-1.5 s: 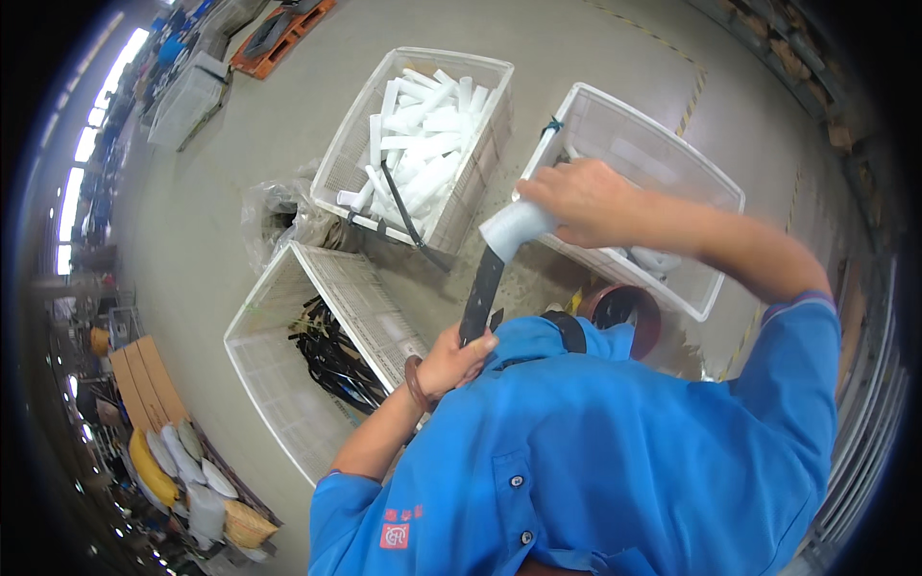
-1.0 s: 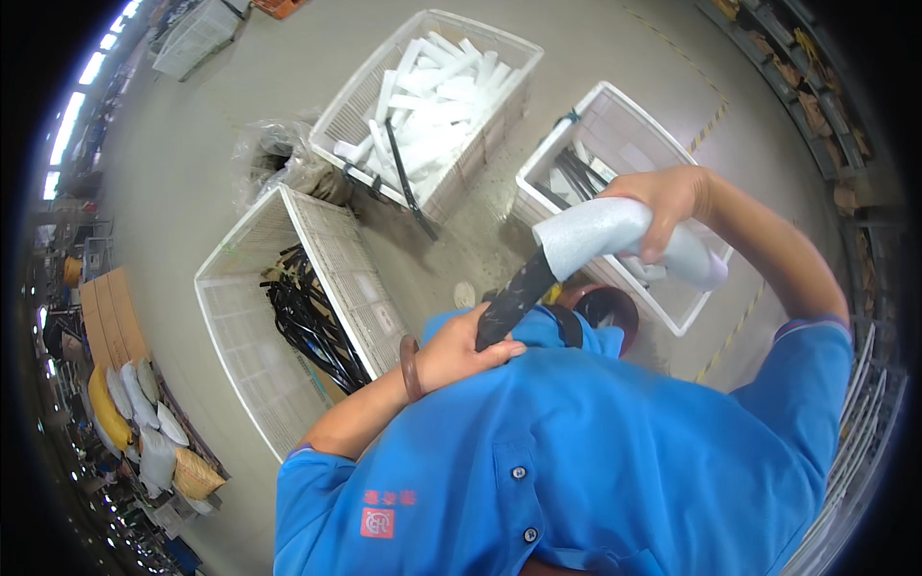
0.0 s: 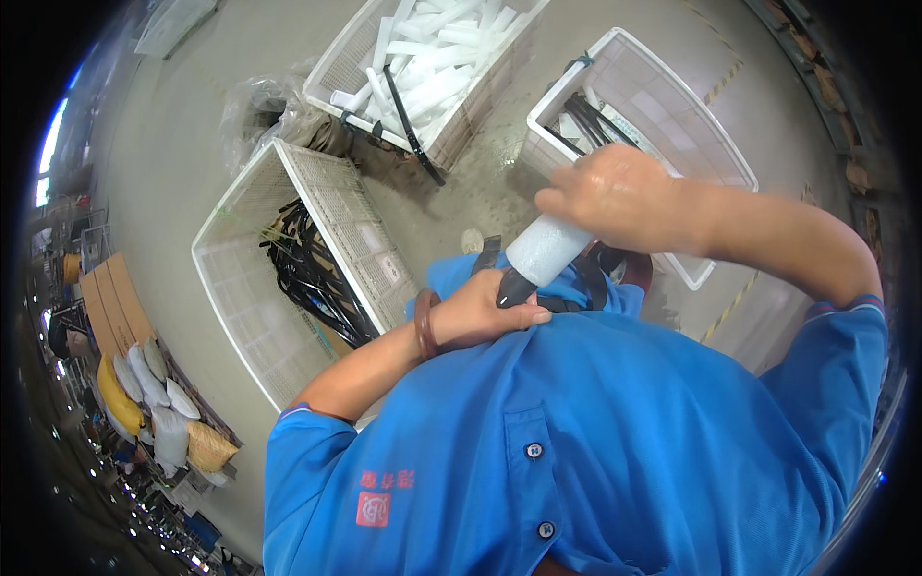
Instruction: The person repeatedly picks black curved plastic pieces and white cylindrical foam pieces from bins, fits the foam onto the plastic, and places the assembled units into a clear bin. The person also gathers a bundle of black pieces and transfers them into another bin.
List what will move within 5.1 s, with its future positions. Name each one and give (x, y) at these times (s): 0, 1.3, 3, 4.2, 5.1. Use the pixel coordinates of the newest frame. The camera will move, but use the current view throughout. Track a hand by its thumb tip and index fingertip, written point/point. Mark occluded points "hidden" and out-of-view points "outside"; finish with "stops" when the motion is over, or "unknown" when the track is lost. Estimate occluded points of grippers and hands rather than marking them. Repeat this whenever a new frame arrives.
black curved tube: (513, 289) (405, 302) (673, 159) hidden hidden
white foam sleeve: (553, 242) (501, 138) (741, 226) hidden hidden
black curved tube: (408, 130) (408, 130) (408, 130) (418, 136) (521, 119)
left hand: (545, 317)/(531, 310) (466, 260)/(461, 264) (432, 178)/(429, 179) (367, 347)/(373, 349) (551, 184)/(572, 166)
right hand: (592, 224)/(576, 208) (589, 157)/(552, 111) (731, 219)/(728, 210) (428, 176)/(441, 179) (576, 221)/(595, 198)

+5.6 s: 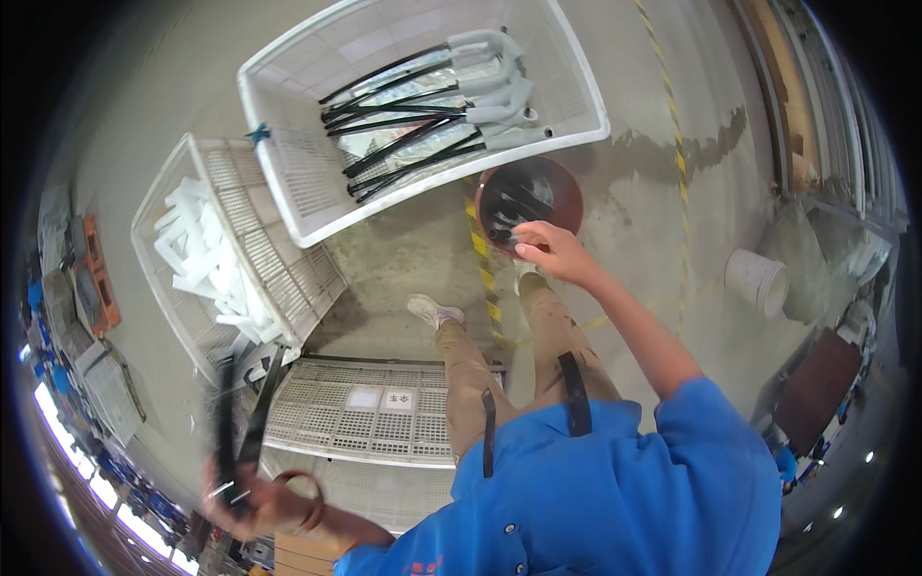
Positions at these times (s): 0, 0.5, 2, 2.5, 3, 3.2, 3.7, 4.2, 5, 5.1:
black curved tube: (251, 446) (340, 352) (427, 380) (487, 449) (487, 455) (505, 498) (525, 505) outside outside (334, 563)
black foam grip sleeve: hidden hidden (667, 243) (696, 255) (665, 280) (646, 332) (660, 347) (775, 467) (312, 476) (272, 466)
left hand: (226, 472)/(211, 465) (287, 362)/(298, 372) (455, 381)/(440, 339) (519, 439)/(495, 397) (506, 437)/(483, 403) (522, 462)/(505, 430) (553, 463)/(513, 437) (494, 575)/(475, 547) (418, 533)/(421, 529) (380, 526)/(383, 520)
right hand: (526, 262)/(519, 237) (508, 188)/(517, 190) (624, 248)/(630, 214) (628, 272)/(632, 249) (583, 320)/(576, 306) (589, 386)/(577, 349) (553, 427)/(543, 401) (677, 489)/(697, 445) (367, 503)/(358, 504) (334, 495)/(326, 496)

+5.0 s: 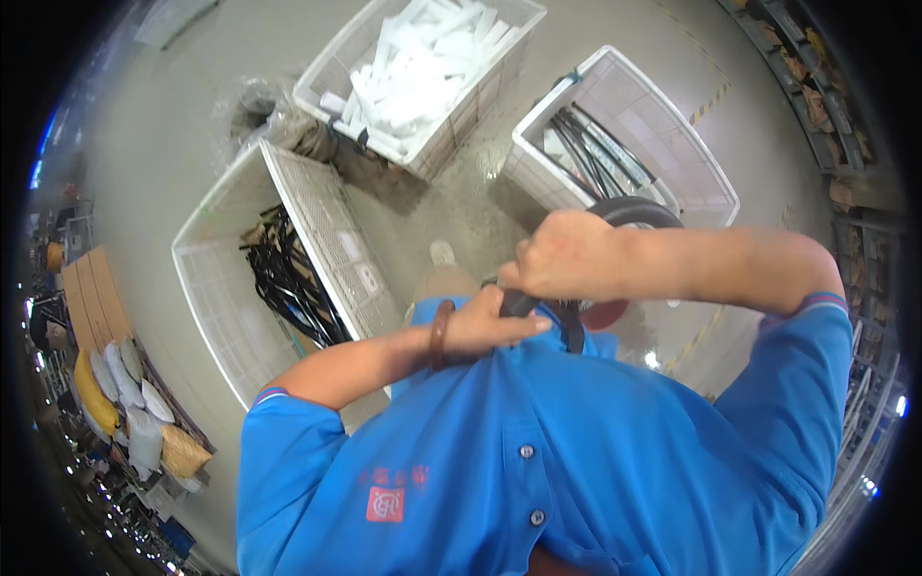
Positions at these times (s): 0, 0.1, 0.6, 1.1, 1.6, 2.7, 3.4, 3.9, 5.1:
black curved tube: (516, 304) (475, 266) (409, 199) (343, 151) (339, 204) (288, 191) (369, 173) (423, 188) (463, 241)
black foam grip sleeve: (619, 213) (554, 172) (430, 170) (354, 88) (336, 179) (298, 116) (400, 87) (433, 157) hidden
white foam sleeve: hidden hidden hidden hidden hidden (488, 80) (554, 102) (524, 71) (574, 141)
left hand: (543, 321)/(523, 327) (500, 291)/(491, 293) (427, 197)/(427, 208) (351, 150)/(361, 157) (353, 206)/(360, 211) (299, 210)/(308, 223) (391, 203)/(392, 217) (454, 206)/(445, 214) (492, 223)/(492, 213)
right hand: (547, 264)/(537, 257) (501, 234)/(493, 227) (445, 166)/(445, 160) (354, 111)/(335, 107) (419, 116)/(413, 113) (489, 88)/(475, 62) (542, 112)/(537, 78) (459, 95)/(452, 92) (487, 185)/(492, 183)

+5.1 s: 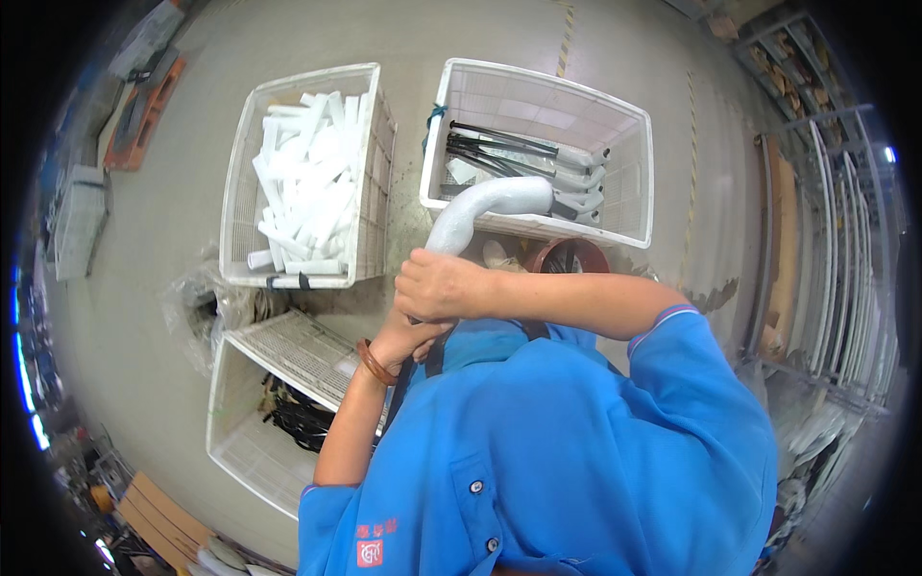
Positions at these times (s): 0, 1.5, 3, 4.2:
bundle of black curved tubes: (307, 419) (307, 419) (355, 414) (355, 419)
left hand: (448, 325)/(443, 314) (410, 433)/(410, 430) (356, 399)/(360, 379) (360, 406)/(352, 395)
right hand: (423, 299)/(426, 295) (392, 313)/(389, 315) (329, 423)/(324, 414) (340, 438)/(332, 432)

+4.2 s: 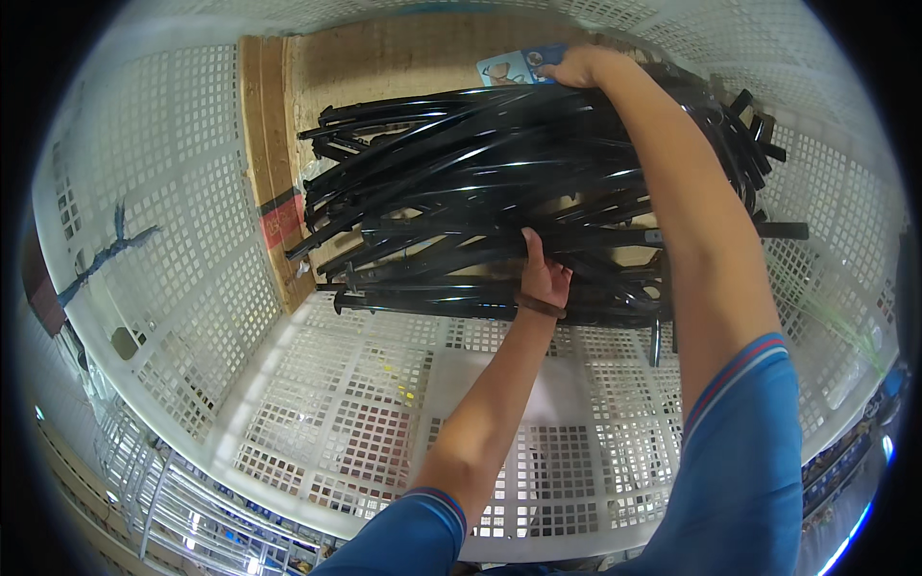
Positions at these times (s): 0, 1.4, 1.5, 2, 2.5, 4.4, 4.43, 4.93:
bundle of black curved tubes: (526, 194) (534, 270) (524, 275) (522, 267) (564, 414) outside outside outside
left hand: (526, 227)/(554, 227) (513, 292)/(542, 271) (505, 305)/(536, 280) (507, 290)/(539, 268) (480, 410)/(531, 375) outside outside outside
right hand: (542, 62)/(567, 57) (562, 271)/(589, 236) (571, 296)/(581, 252) (561, 274)/(567, 256) (591, 424)/(571, 389) outside outside outside

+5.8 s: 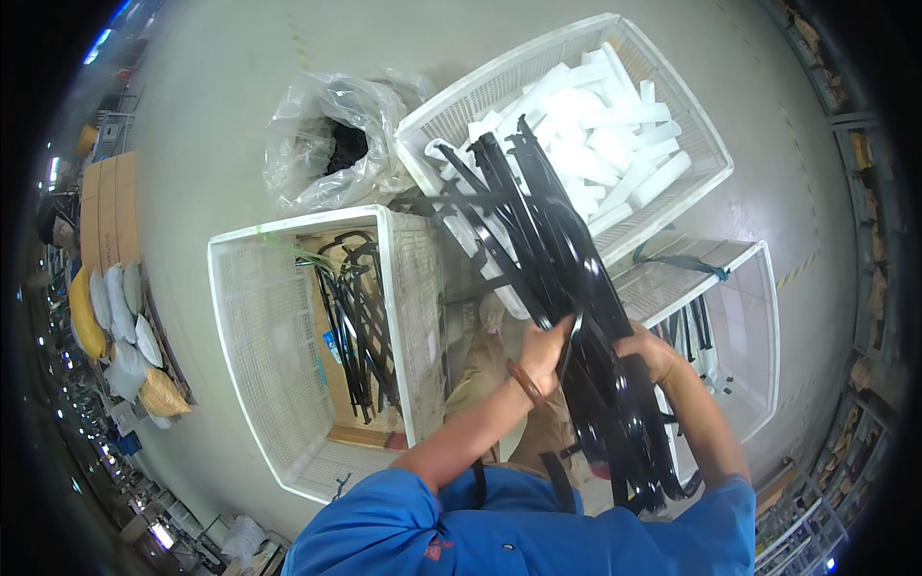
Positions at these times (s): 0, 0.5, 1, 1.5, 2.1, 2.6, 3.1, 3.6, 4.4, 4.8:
bundle of black curved tubes: (573, 295) (534, 253) (529, 257) (564, 273) (549, 265) stops
black curved tube: hidden hidden hidden (513, 268) (496, 251) (485, 253) (482, 295) (476, 204) (488, 261) (464, 306)
black curved tube: hidden hidden hidden hidden (529, 220) (513, 226) (594, 292) (655, 298) (588, 323) (517, 318)
left hand: (579, 309)/(577, 306) (536, 273)/(526, 273) (543, 287)/(526, 292) (527, 258)/(503, 264) (482, 190)/(463, 192) (458, 193)/(448, 197) (461, 249)/(454, 240) (458, 119)/(453, 140) (496, 212)/(485, 181) (499, 234)/(486, 215)
right hand: (618, 353)/(593, 331) (540, 239)/(545, 243) (555, 232)/(553, 215) (618, 348)/(623, 327) (580, 343)/(587, 318) (520, 191)/(530, 167) (675, 361)/(678, 326) (709, 454)/(720, 422) (595, 387)/(607, 375) (564, 340)/(567, 332)

